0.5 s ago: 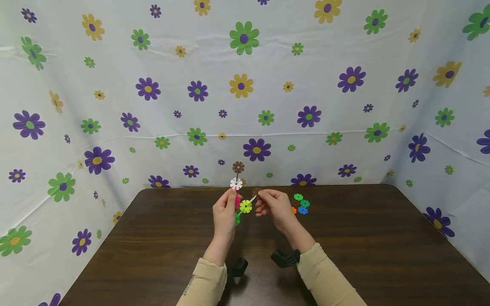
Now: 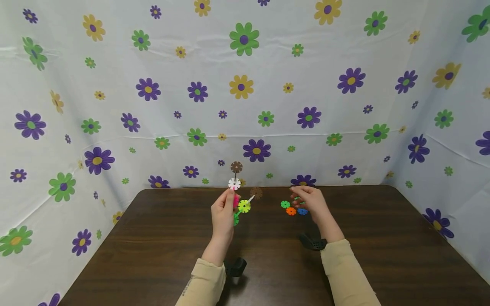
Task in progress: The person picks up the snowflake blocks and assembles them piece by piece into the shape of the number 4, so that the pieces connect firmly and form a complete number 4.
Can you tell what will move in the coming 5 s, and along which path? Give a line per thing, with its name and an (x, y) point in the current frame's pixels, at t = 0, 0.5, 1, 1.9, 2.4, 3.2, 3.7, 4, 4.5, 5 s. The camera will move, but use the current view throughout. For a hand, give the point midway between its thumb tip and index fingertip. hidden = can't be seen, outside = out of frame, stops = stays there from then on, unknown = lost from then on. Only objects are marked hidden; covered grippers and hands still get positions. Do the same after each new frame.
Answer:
blue snowflake block: (302, 211) (302, 211) (302, 210) (292, 191) (279, 187) (271, 190) (269, 191) (268, 192) (267, 192) (270, 197)
right hand: (291, 191) (302, 210) (302, 213) (293, 189) (280, 186) (273, 190) (270, 191) (269, 191) (268, 191) (272, 196)

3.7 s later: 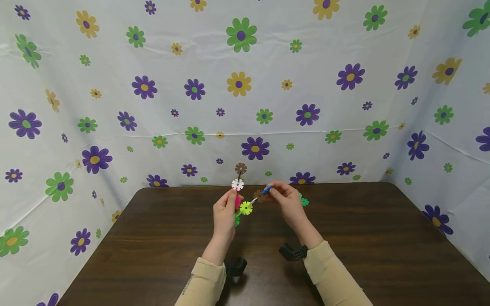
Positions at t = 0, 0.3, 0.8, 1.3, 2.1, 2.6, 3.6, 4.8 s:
teal snowflake block: (305, 201) (305, 201) (305, 201) (305, 201) (305, 201) (305, 201) (302, 203) (275, 190)
right hand: (268, 189) (267, 189) (266, 189) (270, 194) (304, 195) (304, 201) (303, 201) (277, 191)

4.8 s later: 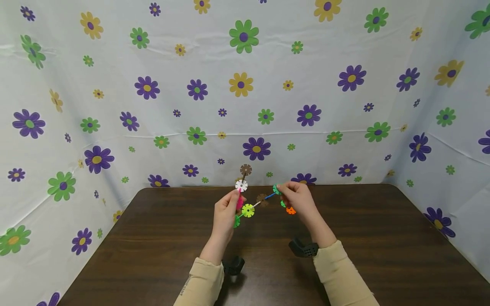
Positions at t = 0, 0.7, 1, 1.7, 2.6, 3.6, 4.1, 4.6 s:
multicolored snowflake block assembly: (242, 201) (241, 201) (240, 200) (240, 192) (237, 189) (234, 193) stops
right hand: (279, 192) (270, 189) (270, 189) (273, 186) (272, 185) (272, 192) (269, 194) (269, 196)

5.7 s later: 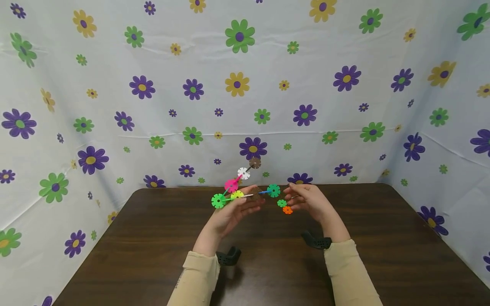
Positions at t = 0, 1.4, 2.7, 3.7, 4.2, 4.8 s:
green snowflake block: hidden (294, 197) (270, 208) (260, 209) stops
right hand: (287, 191) (296, 196) (271, 210) (261, 211) stops

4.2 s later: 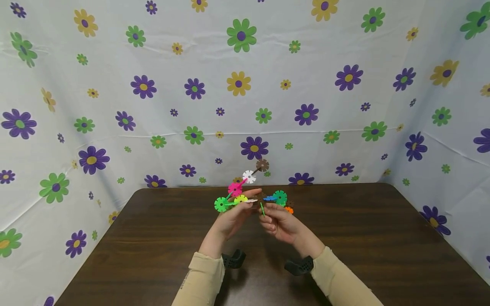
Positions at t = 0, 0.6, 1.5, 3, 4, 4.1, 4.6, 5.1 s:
orange snowflake block: (289, 210) (289, 210) (289, 210) (287, 211) (280, 214) (276, 213) (266, 215) (264, 217)
right hand: (263, 212) (261, 209) (260, 210) (288, 212) (282, 216) (277, 215) (265, 216) (263, 219)

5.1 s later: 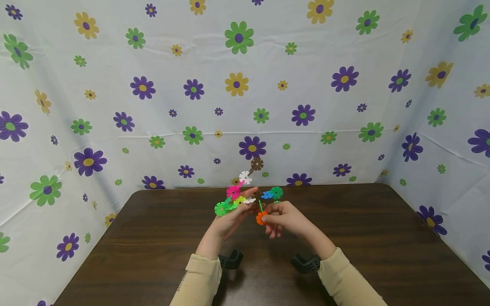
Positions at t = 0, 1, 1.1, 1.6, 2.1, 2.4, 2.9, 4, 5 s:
orange snowflake block: (262, 218) (262, 213) (262, 213) (260, 211) (259, 210) stops
right hand: (261, 221) (264, 215) (263, 215) (262, 213) (260, 213) (260, 214) (261, 213) (288, 204) (288, 211)

